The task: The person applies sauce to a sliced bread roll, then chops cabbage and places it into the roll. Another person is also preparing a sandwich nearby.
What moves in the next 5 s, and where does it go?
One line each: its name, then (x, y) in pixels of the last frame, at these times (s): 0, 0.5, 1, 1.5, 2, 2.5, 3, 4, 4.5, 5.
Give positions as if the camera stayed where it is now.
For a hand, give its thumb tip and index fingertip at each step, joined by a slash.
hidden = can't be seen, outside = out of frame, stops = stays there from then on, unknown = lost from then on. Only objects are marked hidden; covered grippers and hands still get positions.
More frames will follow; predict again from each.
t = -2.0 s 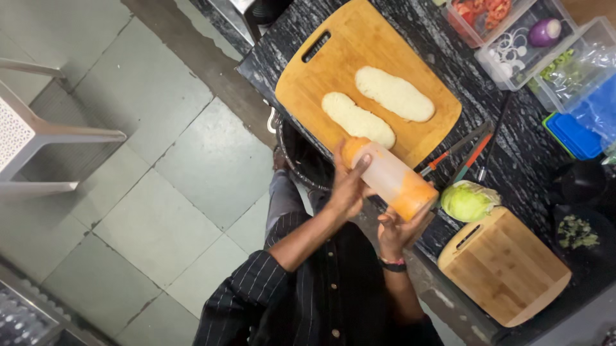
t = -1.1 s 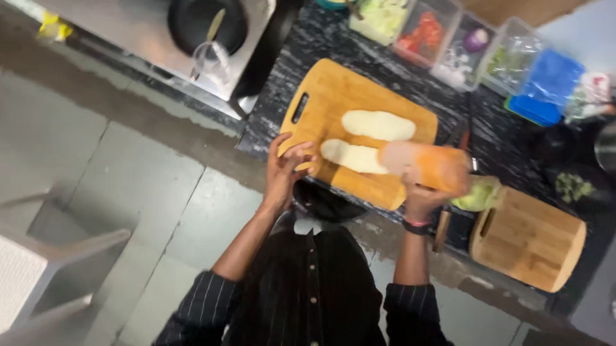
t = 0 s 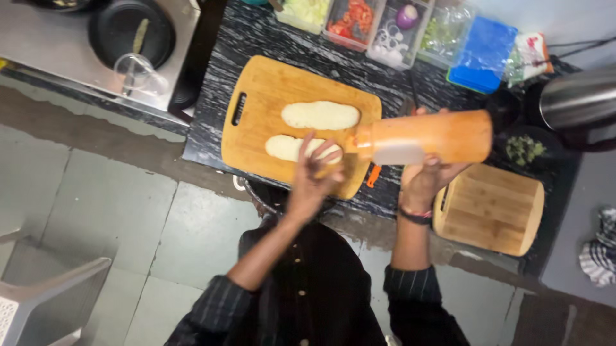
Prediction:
squeeze bottle of orange sauce: (424, 138) (459, 173) (418, 155) (428, 116) (429, 132) (348, 148) (336, 148) (318, 148) stops
left hand: (340, 176)/(312, 136) (389, 115)/(420, 104) (370, 136)/(378, 118) (262, 177)/(261, 167) (229, 190)/(228, 182) (304, 167)/(315, 161) (313, 163)/(307, 139) (301, 143)/(304, 149) (302, 141)/(306, 145) (306, 143)/(310, 146)
right hand: (430, 160)/(477, 130) (391, 162)/(461, 155) (375, 177)/(433, 155) (406, 129)/(453, 118) (402, 143)/(457, 138) (354, 162)/(369, 130) (337, 153)/(342, 141) (309, 151)/(324, 142) (310, 151)/(324, 143) (312, 151)/(331, 144)

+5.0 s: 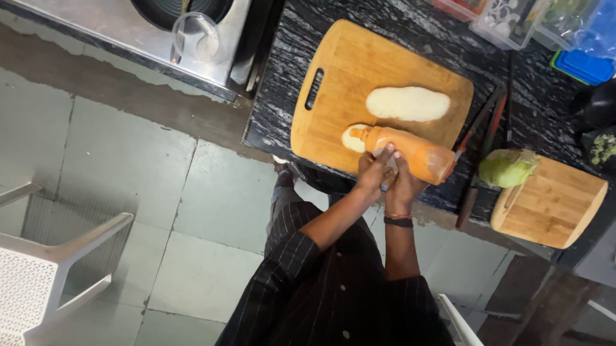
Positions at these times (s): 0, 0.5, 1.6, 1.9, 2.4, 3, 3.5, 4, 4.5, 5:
squeeze bottle of orange sauce: (408, 153) (447, 171) (456, 163) (461, 163) (455, 162) (468, 165) (469, 168) (467, 176) (491, 203) (517, 213)
left hand: (391, 145)/(391, 147) (428, 159)/(424, 159) (440, 154)/(435, 154) (442, 154)/(437, 153) (437, 153)/(437, 156) (451, 159)/(449, 156) (455, 159)/(455, 157) (461, 199)/(455, 152) (482, 221)/(479, 183) (381, 227)/(382, 211)
right hand: (396, 154)/(419, 146) (434, 170)/(456, 166) (445, 163)/(466, 157) (449, 165)/(465, 158) (445, 163)/(466, 155) (456, 166)/(471, 162) (460, 169)/(477, 164) (484, 191)/(465, 166) (490, 232)/(486, 192) outside

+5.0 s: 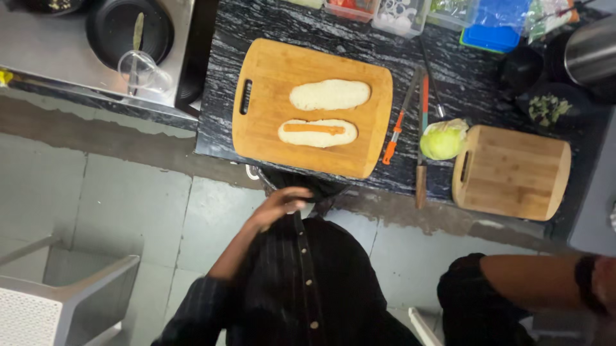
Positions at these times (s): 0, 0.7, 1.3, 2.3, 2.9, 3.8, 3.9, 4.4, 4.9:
squeeze bottle of orange sauce: (391, 159) (411, 159) (318, 105) (204, 221) (202, 254) (247, 181) (274, 166) (356, 121) (345, 139)
left hand: (303, 207)/(308, 194) (375, 177)/(338, 142) (275, 118)/(274, 103) (179, 209)/(186, 181) (149, 230)/(152, 203) (219, 193)/(208, 188) (243, 179)/(217, 170) (195, 220)/(190, 213) (201, 240)/(199, 234)
right hand: (495, 160)/(505, 122) (418, 182)/(422, 127) (307, 153)/(318, 108) (198, 248)/(177, 230) (174, 227)/(153, 209) (262, 200)/(260, 164) (269, 181)/(272, 161) (344, 130)/(367, 109) (332, 145)/(355, 129)

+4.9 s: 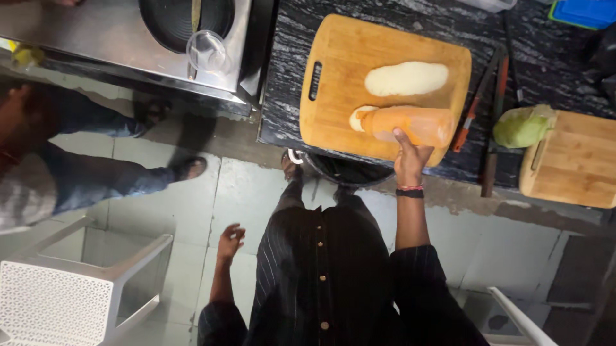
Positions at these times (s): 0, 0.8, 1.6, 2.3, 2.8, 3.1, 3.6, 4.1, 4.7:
squeeze bottle of orange sauce: (408, 125) (454, 137) (465, 119) (465, 100) (379, 134) (377, 53) outside (480, 30) (480, 30)
small cabbage head: (523, 127) (523, 127) (523, 127) (523, 127) (523, 127) (523, 127) (523, 127) (489, 146) (533, 172)
left hand: (247, 225)/(243, 219) (253, 212)/(247, 203) (253, 214)/(247, 202) (252, 211)/(245, 200) (355, 186)/(331, 128) (367, 67)/(320, 14) outside (309, 17)/(269, 16) (524, 167)/(524, 146)
right hand: (393, 131)/(420, 114) (439, 139)/(475, 132) (450, 123)/(479, 109) (448, 108)/(469, 92) (395, 125)/(373, 118) (396, 139)/(376, 143) (468, 233)/(461, 228) (469, 160)/(513, 130) (575, 176)/(586, 146)

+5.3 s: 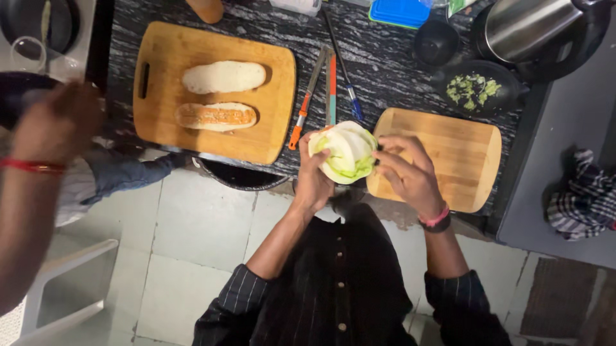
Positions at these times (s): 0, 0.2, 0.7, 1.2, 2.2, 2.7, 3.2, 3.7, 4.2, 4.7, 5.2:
small cabbage head: (345, 152) (348, 152) (385, 149) (383, 152) (386, 155) (420, 148) (429, 155) (380, 161) (351, 152) (362, 160) (376, 160)
large cabbage leaf: hidden hidden hidden hidden hidden hidden (456, 100) (435, 60) (372, 98) stops
small cabbage leaf: hidden hidden hidden hidden hidden hidden hidden hidden hidden (414, 141) (407, 121)
left hand: (327, 152)/(319, 131) (342, 161)/(318, 122) (357, 153)/(362, 112) (374, 157)/(362, 123) (363, 136)/(373, 135) (423, 159)/(397, 108) (447, 174)/(429, 123) (399, 176)/(372, 136) (359, 166)/(332, 125) (367, 148)/(359, 126) (392, 165)/(382, 137)
right hand: (375, 168)/(374, 153) (359, 171)/(373, 143) (403, 167)/(414, 153) (405, 161)/(414, 158) (409, 152)/(407, 143) (426, 116)/(427, 115) (472, 61)/(461, 72) (452, 33)/(444, 44) (385, 133)/(383, 121) (408, 141)/(410, 129) (414, 129)/(404, 122)

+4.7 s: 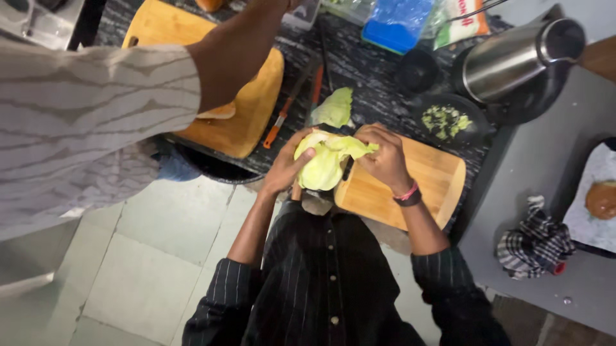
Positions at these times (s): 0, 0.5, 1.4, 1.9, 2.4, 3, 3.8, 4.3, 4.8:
small cabbage head: (321, 163) (335, 166) (291, 113) (296, 117) (298, 110) stops
large cabbage leaf: (333, 109) (333, 109) (333, 109) (333, 109) (352, 116) (427, 177) (418, 185) (436, 181) (432, 187)
small cabbage leaf: (353, 147) (359, 130) (388, 161) (398, 169) (398, 169) hidden hidden hidden hidden
left hand: (317, 151)/(316, 130) (341, 170)/(337, 143) (302, 125)/(277, 92) (305, 129)/(282, 85) (320, 140)/(318, 133) (376, 147)/(368, 128) (402, 192)/(405, 181) (411, 185)/(406, 163) (420, 186)/(417, 169)
right hand: (353, 148)/(354, 137) (367, 138)/(360, 131) (398, 171)/(399, 165) (350, 141)/(354, 128) (359, 124)/(362, 121) (449, 160)/(436, 165) (425, 182)/(427, 178) (426, 193)/(433, 183) (437, 199)/(445, 184)

